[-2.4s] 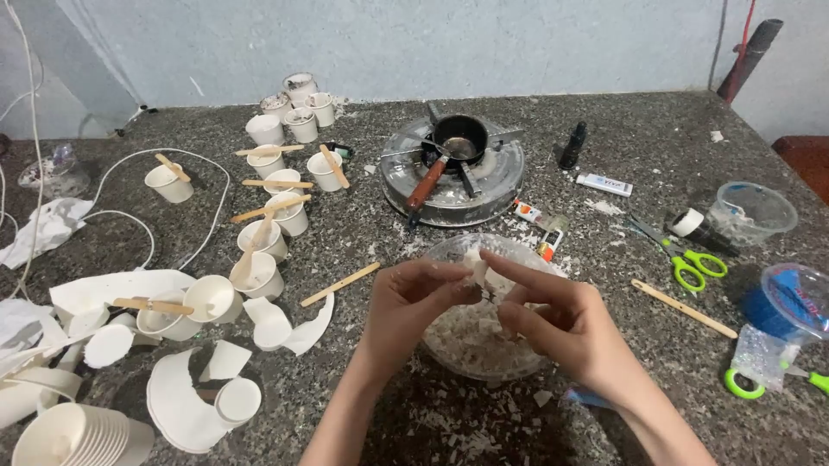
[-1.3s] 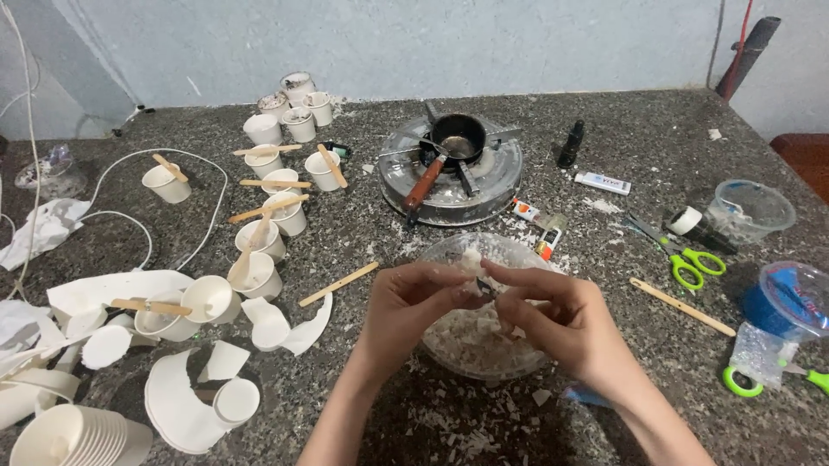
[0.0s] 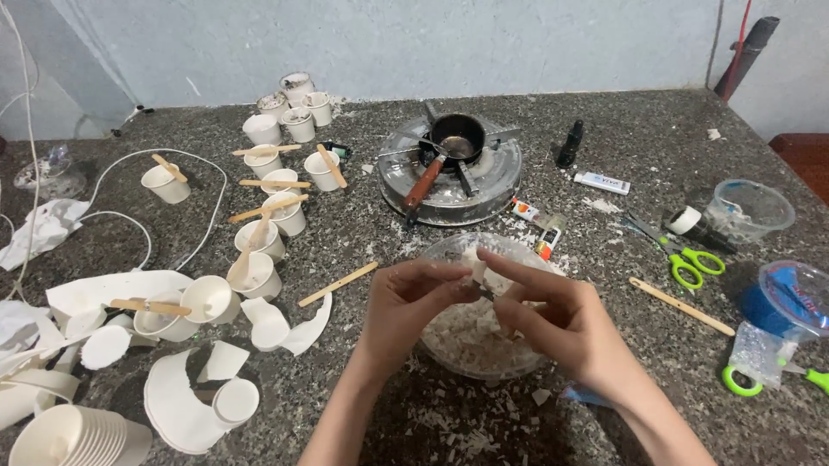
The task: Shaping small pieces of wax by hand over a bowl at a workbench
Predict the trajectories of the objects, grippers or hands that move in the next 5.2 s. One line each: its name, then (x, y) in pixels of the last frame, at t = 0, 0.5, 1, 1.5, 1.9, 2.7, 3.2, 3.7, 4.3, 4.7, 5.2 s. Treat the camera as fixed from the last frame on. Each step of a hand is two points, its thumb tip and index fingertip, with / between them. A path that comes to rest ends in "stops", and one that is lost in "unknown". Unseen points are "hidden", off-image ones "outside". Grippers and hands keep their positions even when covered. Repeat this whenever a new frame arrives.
thin metal cutter blade: (487, 293) (488, 294) (491, 280) (495, 269) (487, 279) stops
left hand: (463, 284)/(469, 272) (465, 289)/(471, 275) (465, 289)/(473, 280) (465, 278)/(470, 265) (464, 279)/(467, 267) (477, 279)/(464, 262) (480, 288)/(470, 268) stops
right hand: (497, 305)/(474, 256) (497, 308)/(472, 256) (501, 297)/(479, 270) (519, 286)/(493, 258) (499, 292)/(475, 256) (498, 291)/(485, 262) (494, 296)/(481, 260) (495, 303)/(482, 264) (494, 304)/(484, 262) (500, 300)/(487, 261) (501, 298)/(489, 263)

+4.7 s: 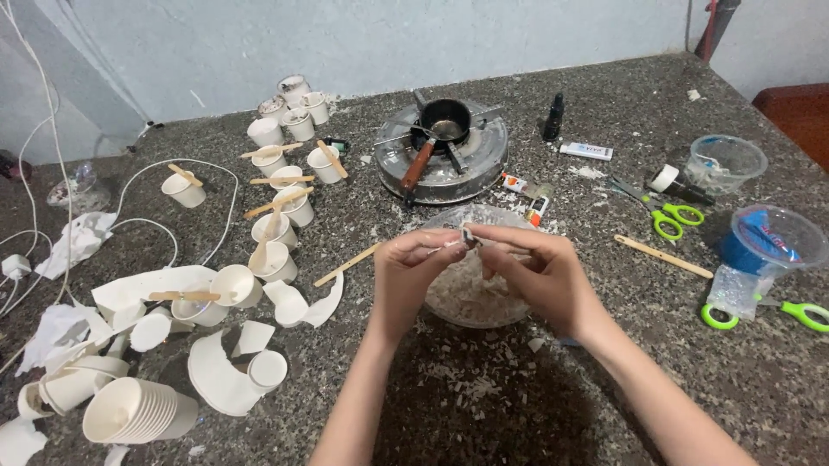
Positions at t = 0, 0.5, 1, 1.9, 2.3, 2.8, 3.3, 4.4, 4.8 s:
thin metal cutter blade: (471, 241) (475, 242) (473, 242) (476, 242) (500, 240) (495, 228) (482, 246) (483, 241) (480, 250)
right hand: (487, 257)/(474, 225) (489, 256)/(476, 226) (482, 258)/(467, 225) (488, 250)/(474, 224) (493, 251)/(483, 241) (507, 249)/(497, 220) (493, 257)/(478, 232) (490, 252)/(478, 243) (485, 261)/(470, 242)

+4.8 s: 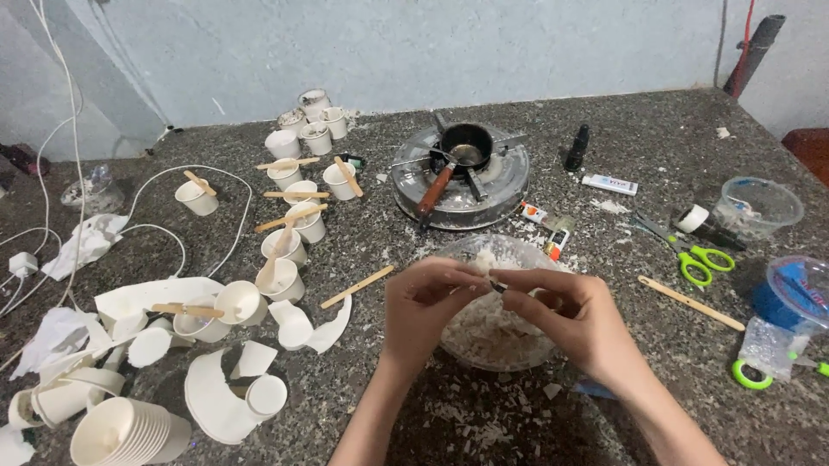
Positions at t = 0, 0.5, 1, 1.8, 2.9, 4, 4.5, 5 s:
right hand: (504, 299)/(489, 277) (515, 296)/(505, 278) (499, 297)/(487, 277) (499, 296)/(486, 274) (506, 305)/(494, 281) (504, 300)/(489, 275) (506, 296)/(494, 280) (507, 300)/(496, 277)

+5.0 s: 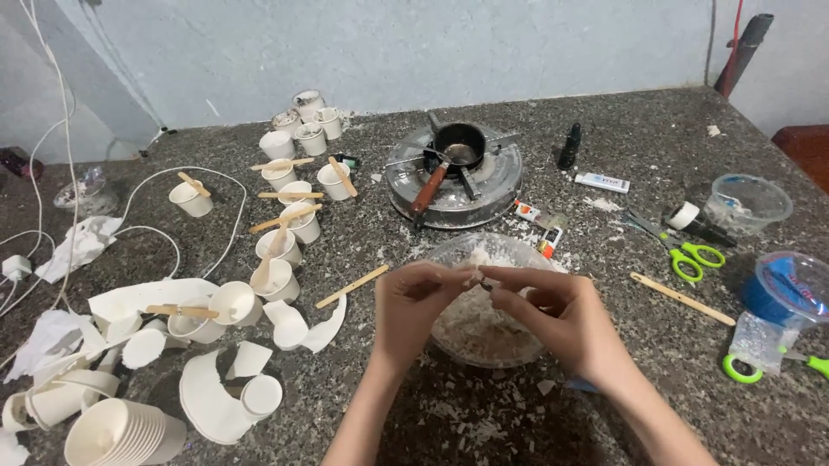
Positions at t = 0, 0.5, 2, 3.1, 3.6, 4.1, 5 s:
left hand: (467, 272)/(473, 269) (471, 274)/(473, 273) (480, 285)/(476, 266) (482, 282)/(477, 272) (486, 290)/(483, 280) (477, 278)/(480, 269) (473, 283)/(481, 274)

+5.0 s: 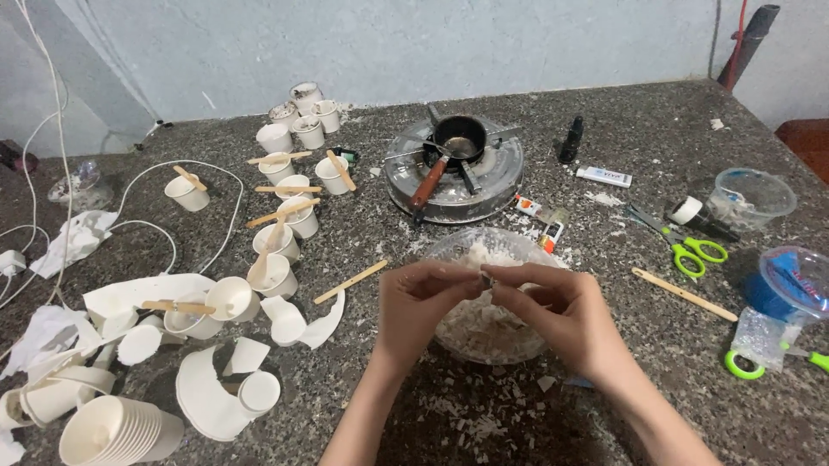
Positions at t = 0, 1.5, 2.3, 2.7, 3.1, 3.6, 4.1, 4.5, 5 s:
thin metal cutter blade: (490, 282) (490, 287) (501, 263) (490, 277) stops
right hand: (495, 291)/(485, 274) (490, 295)/(481, 269) (510, 275)/(490, 275) (495, 290)/(478, 266) (494, 295)/(482, 263) (501, 291)/(488, 270) (499, 290)/(483, 269) (499, 291)/(483, 269) (502, 284)/(491, 299)

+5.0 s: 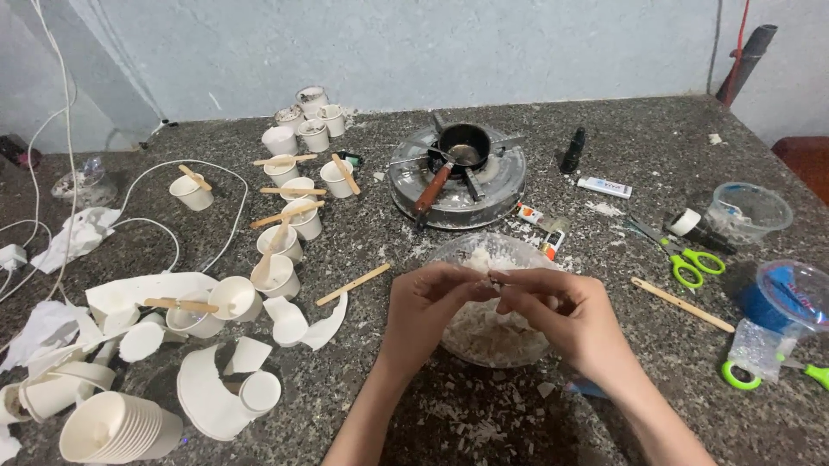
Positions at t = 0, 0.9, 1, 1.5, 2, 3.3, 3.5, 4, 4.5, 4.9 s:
thin metal cutter blade: (497, 285) (498, 288) (498, 289) (498, 287) (499, 285) (496, 289) (496, 289) (498, 289) (661, 292) hidden
left hand: (479, 284)/(487, 279) (477, 282)/(482, 275) (475, 282)/(482, 275) (479, 283)/(484, 275) (478, 284)/(486, 277) (477, 277)/(484, 273) (479, 279)/(484, 274) (476, 278)/(485, 274) (488, 281)/(484, 272) (517, 324)/(518, 296)
right hand: (506, 290)/(494, 305) (501, 303)/(487, 273) (502, 301)/(488, 275) (505, 302)/(487, 274) (504, 294)/(491, 299) (499, 304)/(488, 275) (496, 304)/(486, 274) (498, 301)/(488, 275) (541, 286)/(520, 279) (554, 263)/(540, 252)

